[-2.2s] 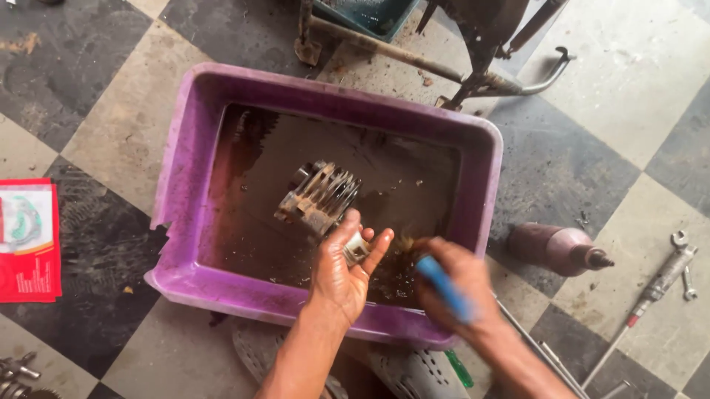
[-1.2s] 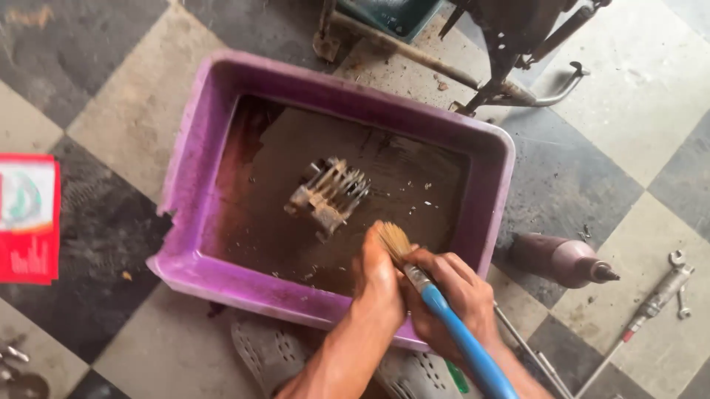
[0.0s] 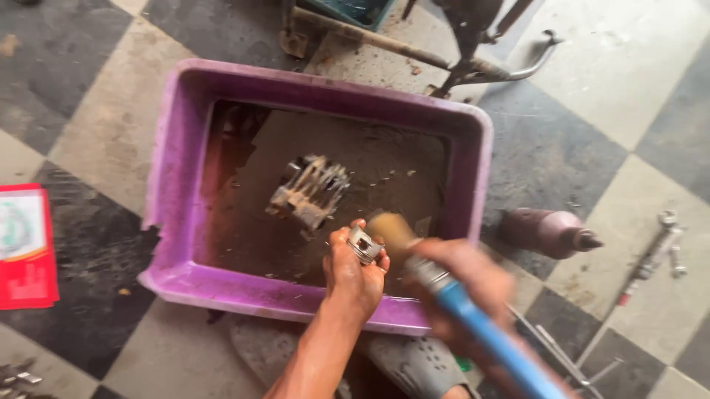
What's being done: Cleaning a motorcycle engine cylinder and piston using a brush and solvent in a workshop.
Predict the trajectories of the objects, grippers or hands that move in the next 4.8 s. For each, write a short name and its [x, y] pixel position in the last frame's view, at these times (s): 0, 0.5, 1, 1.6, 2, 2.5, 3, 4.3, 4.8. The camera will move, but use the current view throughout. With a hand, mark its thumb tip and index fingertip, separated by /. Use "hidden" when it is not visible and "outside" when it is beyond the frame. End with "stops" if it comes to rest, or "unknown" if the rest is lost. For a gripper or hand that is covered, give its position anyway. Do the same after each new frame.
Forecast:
small silver piston: [363, 245] [366, 241] [364, 237] [356, 246] [368, 250] [378, 257] [392, 246] [408, 262] [442, 275]
blue-handled paintbrush: [457, 301] [430, 255] [458, 300] [476, 277] [427, 248] [442, 276] stops
maroon squeeze bottle with nozzle: [548, 233] [548, 233] [548, 233] [548, 233] [548, 233] [548, 233] [562, 219] [568, 227] [565, 274]
left hand: [342, 226]/[358, 221] [334, 221]/[362, 221] [343, 213]/[366, 220] [338, 220]/[362, 233] [352, 223]/[369, 232] [366, 229]/[386, 228] [374, 223]/[390, 218] [430, 288]/[404, 230] [442, 300]/[449, 244]
right hand: [412, 278]/[421, 252] [438, 234]/[431, 209] [403, 278]/[407, 254] [440, 255]/[442, 231] [486, 263]/[474, 250] [602, 244]/[553, 232] [525, 252]/[594, 170] [625, 209]/[579, 207] [589, 267]/[533, 272]

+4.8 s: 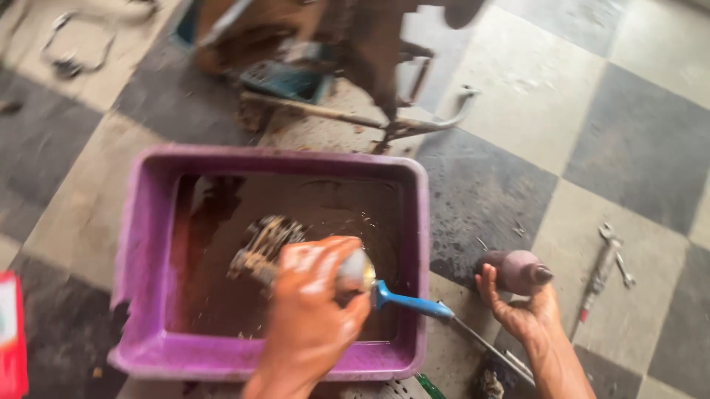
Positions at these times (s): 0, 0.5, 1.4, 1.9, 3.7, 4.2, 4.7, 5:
small silver piston: [355, 274] [363, 278] [348, 255] [158, 278] outside outside outside outside
blue-handled paintbrush: [394, 298] [394, 298] [394, 298] [394, 298] [394, 298] [394, 298] [394, 298] [400, 255]
maroon squeeze bottle with nozzle: [515, 273] [552, 252] [494, 226] [511, 238] stops
finned engine cylinder: [267, 248] [267, 248] [267, 248] [267, 248] [267, 248] [267, 248] [267, 248] [297, 210]
left hand: [361, 296]/[353, 245] [379, 299]/[354, 250] [330, 234]/[357, 250] [204, 185]/[283, 203] outside outside [294, 284]/[237, 218] [309, 243]/[273, 185]
right hand: [529, 261]/[487, 276] [560, 267]/[552, 226] [524, 207]/[492, 221] [551, 288]/[512, 292] unknown

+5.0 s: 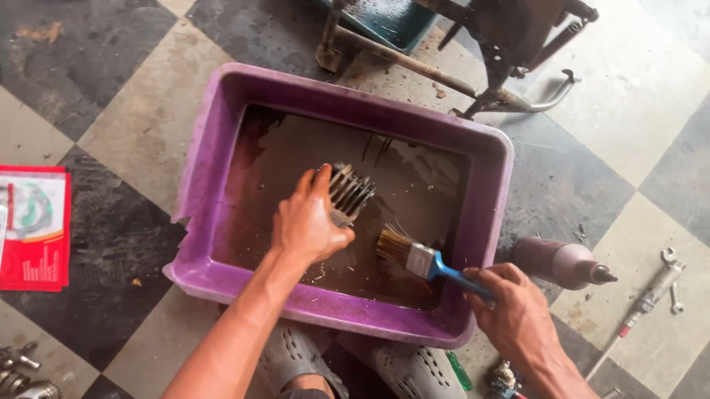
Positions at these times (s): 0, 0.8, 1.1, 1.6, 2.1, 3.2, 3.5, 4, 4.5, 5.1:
blue-handled paintbrush: [437, 266] [437, 253] [411, 300] [438, 284] [398, 302] [402, 321] [446, 296] [411, 323] [418, 322] [418, 322]
finned engine cylinder: [342, 196] [328, 201] [341, 206] [355, 218] stops
left hand: [347, 235]/[321, 164] [312, 219]/[320, 173] [333, 229]/[330, 178] [343, 242]/[332, 189] [346, 241]/[331, 189] [345, 250]/[336, 195] [346, 246]/[329, 190] [349, 241]/[332, 189] [355, 240]/[337, 189] [355, 241]/[337, 190]
right hand: [469, 300]/[467, 276] [437, 250]/[427, 229] [408, 294]/[396, 272] [412, 277]/[409, 257] [381, 290]/[369, 263] [399, 291]/[372, 269] [439, 271]/[418, 247] [416, 304]/[394, 274] [402, 262]/[396, 267] [436, 235]/[427, 204]

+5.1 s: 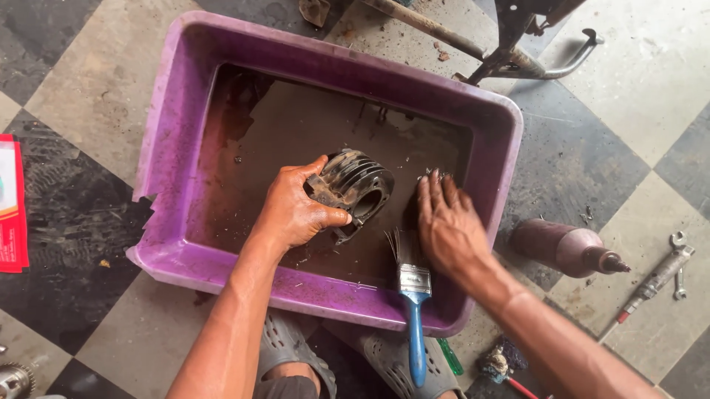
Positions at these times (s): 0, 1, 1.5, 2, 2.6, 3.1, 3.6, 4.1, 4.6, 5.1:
green-handled screwdriver: [449, 356] [449, 356] [448, 301] [446, 233] [398, 225] [399, 224] [402, 233] [396, 235] [395, 233] [400, 229]
left hand: [347, 220]/[325, 158] [348, 214]/[328, 153] [344, 215]/[315, 157] [349, 236]/[374, 159] [332, 229]/[366, 158] [337, 229]/[366, 159] [339, 231]/[366, 159] [339, 230]/[368, 160] stops
right hand: [436, 210]/[428, 175] [496, 280]/[494, 269] [446, 328]/[449, 314] [423, 225]/[400, 213] [389, 220]/[374, 205] [393, 220]/[377, 210] [391, 229]/[373, 215] [392, 233]/[371, 224] [396, 226]/[380, 223] [396, 229]/[377, 214]

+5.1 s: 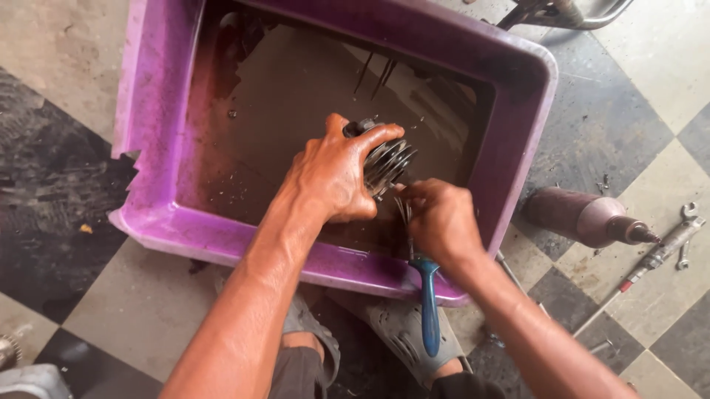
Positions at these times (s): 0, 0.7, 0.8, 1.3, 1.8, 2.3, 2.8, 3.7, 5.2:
finned engine cylinder: [377, 158] [379, 158] [380, 160] [380, 159] [374, 159] [387, 172] [355, 171] [344, 116] [344, 116]
green-handled screwdriver: [422, 204] [413, 213] [416, 213] [420, 224] [433, 226] [441, 203] [430, 249] [411, 165] [403, 175]
left hand: [360, 206]/[399, 130] [364, 206]/[399, 128] [360, 207]/[399, 132] [363, 209]/[400, 129] [370, 207]/[386, 114] [400, 236]/[374, 148] [362, 210]/[316, 131] [324, 159]/[372, 95] [323, 162]/[371, 96]
right hand: [421, 205]/[400, 187] [406, 215]/[389, 201] [410, 214]/[395, 210] [409, 224]/[395, 215] [421, 225]/[410, 210] [425, 190]/[424, 168] [419, 185]/[398, 174] [394, 152]/[378, 146] [386, 156]/[381, 164]

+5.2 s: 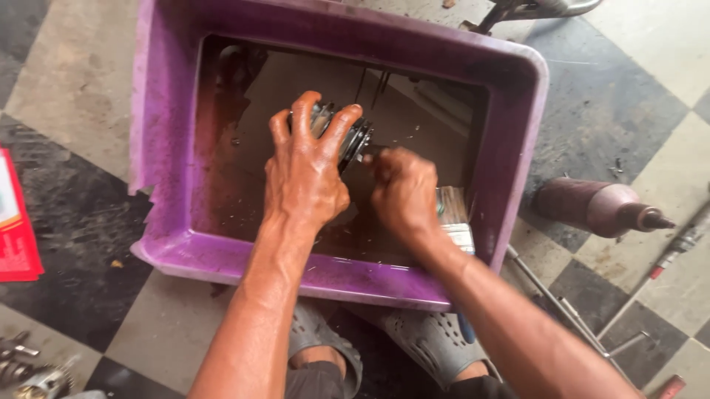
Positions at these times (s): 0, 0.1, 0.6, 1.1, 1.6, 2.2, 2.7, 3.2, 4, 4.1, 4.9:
green-handled screwdriver: [403, 183] [399, 186] [400, 182] [393, 191] [392, 193] [404, 190] [399, 193] [397, 193] [398, 187] [397, 193] [408, 197]
right hand: [384, 167]/[380, 174] [381, 172]/[368, 173] [390, 174]/[376, 169] [381, 180]/[361, 166] [374, 183]/[358, 173] [384, 179]/[368, 170] [382, 179]/[374, 185] [383, 183]/[363, 174] [383, 178]/[368, 177] [382, 177]/[365, 175] [390, 181]/[368, 168]

